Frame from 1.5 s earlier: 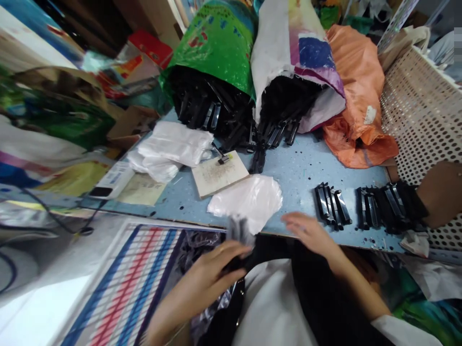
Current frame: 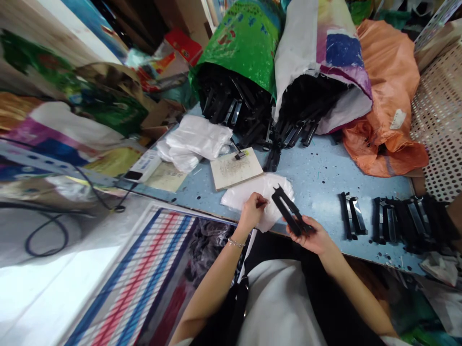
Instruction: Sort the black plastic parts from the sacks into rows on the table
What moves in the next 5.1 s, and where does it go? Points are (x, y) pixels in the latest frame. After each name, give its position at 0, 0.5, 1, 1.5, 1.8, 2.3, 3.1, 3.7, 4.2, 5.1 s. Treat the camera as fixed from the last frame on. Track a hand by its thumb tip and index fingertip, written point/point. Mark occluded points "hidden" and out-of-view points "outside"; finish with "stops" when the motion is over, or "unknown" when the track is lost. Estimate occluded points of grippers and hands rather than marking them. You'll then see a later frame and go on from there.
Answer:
black plastic part set: (291, 211) (296, 218) (290, 216) (286, 213) (277, 207) (296, 212) hidden hidden hidden hidden
black plastic part set: (353, 214) (353, 214) (353, 214) (353, 214) (353, 214) (353, 214) (353, 217) (310, 205) (286, 210) (287, 209)
clear plastic bag: (269, 206) (269, 209) (265, 208) (268, 203) (274, 200) (288, 205) hidden hidden hidden hidden
left hand: (266, 204)/(262, 202) (267, 205)/(264, 201) (256, 201)/(259, 201) (257, 210)/(266, 190) (271, 228)/(286, 209) (280, 232)/(296, 218) unknown
right hand: (301, 218)/(290, 222) (304, 218)/(288, 226) (298, 217)/(282, 223) (295, 212)/(279, 221) (281, 223)/(279, 215) (302, 214)/(290, 221) (350, 229)/(364, 222) (314, 218)/(309, 218) (294, 210)/(278, 215) (297, 212)/(280, 216)

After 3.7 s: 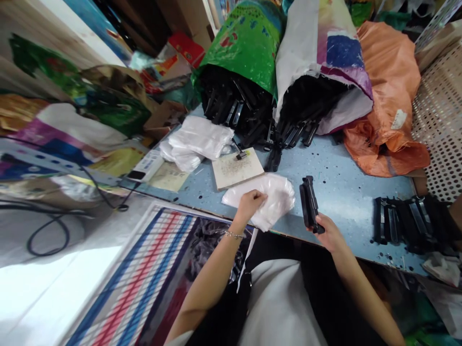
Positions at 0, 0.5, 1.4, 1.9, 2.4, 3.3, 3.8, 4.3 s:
black plastic part set: (310, 204) (287, 209) (288, 208) (297, 211) (315, 228) (326, 207) (298, 216) hidden
clear plastic bag: (270, 198) (264, 203) (264, 192) (274, 188) (291, 190) (322, 194) (299, 209) hidden
left hand: (265, 198)/(262, 201) (261, 197)/(255, 196) (253, 210)/(263, 194) (266, 216)/(273, 195) (274, 212)/(282, 187) (309, 233)/(329, 212) (297, 226)/(296, 201) (228, 255)/(227, 256)
right hand: (315, 217)/(310, 218) (294, 209)/(279, 215) (298, 212)/(280, 215) (307, 213)/(288, 212) (327, 234)/(304, 234) (327, 215)/(320, 222) (308, 239)/(308, 218) (288, 238)/(280, 233)

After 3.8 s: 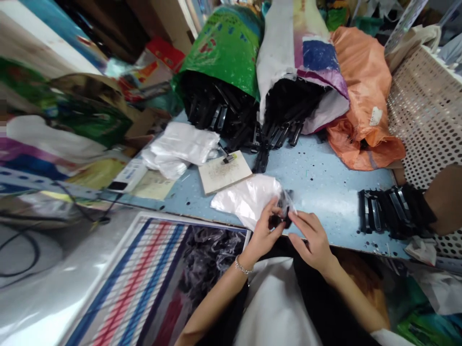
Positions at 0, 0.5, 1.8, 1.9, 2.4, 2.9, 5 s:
black plastic part set: hidden hidden (305, 143) (309, 148) (312, 185) (323, 203) (319, 207)
black plastic part set: hidden hidden hidden hidden (292, 174) (292, 174) (296, 185)
left hand: (284, 222)/(281, 198) (220, 258)/(219, 259) (304, 156)/(299, 148) (304, 161)/(302, 148) (316, 197)/(312, 193) (322, 197)/(324, 203) (297, 178)/(298, 182)
right hand: (294, 232)/(290, 212) (275, 233)/(268, 230) (318, 154)/(316, 153) (327, 154)/(321, 155) (320, 178)/(313, 171) (332, 185)/(329, 191) (299, 202)/(303, 202)

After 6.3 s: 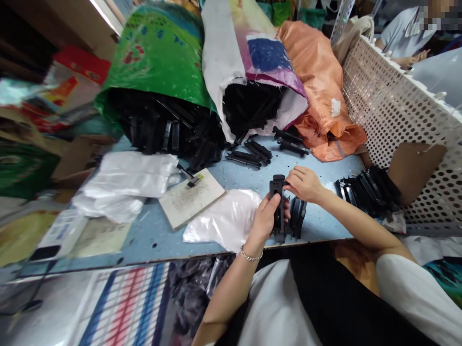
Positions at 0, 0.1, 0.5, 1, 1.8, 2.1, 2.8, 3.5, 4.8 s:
black plastic part set: (278, 205) (274, 203) (299, 205) stops
black plastic part set: (266, 191) (265, 194) (259, 206) (284, 204) stops
black plastic part set: (292, 148) (292, 148) (292, 148) (287, 163) (267, 200) (263, 219) (260, 207) stops
black plastic part set: (289, 137) (289, 137) (289, 137) (289, 137) (289, 137) (289, 137) (272, 194) (273, 206) (274, 204)
left hand: (276, 191)/(281, 195) (270, 187)/(276, 189) (266, 200)/(259, 193) (272, 198)/(266, 184) (263, 190)/(264, 186) (262, 209)/(255, 201) (277, 191)/(277, 181) (275, 196)/(280, 195) (243, 232)/(242, 232)
right hand: (281, 186)/(285, 186) (279, 191)/(281, 193) (283, 186)/(282, 188) (295, 171)/(292, 180) (270, 233)/(274, 222) (287, 159)/(285, 158) (289, 196)/(288, 206) (280, 237)/(285, 230) (277, 226)/(275, 215)

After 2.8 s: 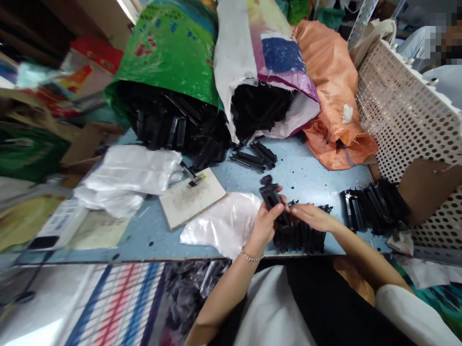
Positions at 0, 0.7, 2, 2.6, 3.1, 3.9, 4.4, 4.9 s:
black plastic part set: (279, 240) (279, 240) (279, 240) (279, 240) (279, 240) (279, 240) (277, 214) (270, 181)
black plastic part set: (274, 202) (275, 216) (273, 214) (228, 213) (245, 200) (232, 230) hidden hidden
clear plastic bag: hidden hidden (233, 228) (228, 239) (225, 229) (229, 226) hidden hidden
left hand: (281, 203)/(281, 190) (278, 208)/(283, 205) (242, 240)/(241, 239) (231, 235)/(224, 238) (209, 235)/(221, 223) (238, 265)/(249, 240) (172, 312)/(185, 304) (235, 220)/(238, 221)
right hand: (293, 208)/(291, 217) (280, 252)/(285, 242) (277, 238)/(276, 225) (233, 231)/(231, 229) (244, 217)/(247, 215) (240, 253)/(240, 244) (281, 197)/(270, 198) (284, 186)/(282, 177)

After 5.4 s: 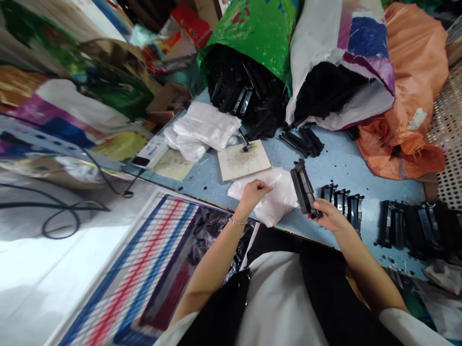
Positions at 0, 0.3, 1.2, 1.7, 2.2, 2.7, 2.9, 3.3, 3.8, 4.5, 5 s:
black plastic part set: (341, 203) (341, 203) (341, 203) (341, 203) (341, 203) (341, 203) (341, 203) (341, 203) (341, 203) (323, 192) (333, 190)
black plastic part set: (328, 195) (328, 195) (328, 195) (328, 195) (320, 187) (322, 166) (298, 168) (289, 193) (278, 199) hidden hidden
black plastic part set: (305, 189) (302, 195) (293, 199) (277, 203) hidden hidden hidden hidden hidden hidden hidden
clear plastic bag: hidden hidden hidden hidden hidden (277, 193) (274, 195) (268, 187) (274, 192) hidden hidden
left hand: (270, 187)/(268, 190) (270, 189)/(269, 191) (273, 212)/(286, 197) (274, 235)/(293, 226) (251, 223)/(247, 232) (272, 188)/(269, 191) (266, 190)/(269, 190) (258, 191)/(266, 176) (279, 231)/(291, 214) (275, 198)/(276, 197) (273, 189)/(271, 187)
right hand: (311, 203)/(304, 205) (310, 205)/(297, 208) (303, 203)/(290, 212) (286, 238)/(280, 218) (332, 183)/(323, 175) (324, 186)/(321, 181) (299, 180)/(288, 183) (298, 201)/(284, 206) (281, 236)/(278, 213) (314, 195)/(311, 188) (338, 199)/(342, 195)

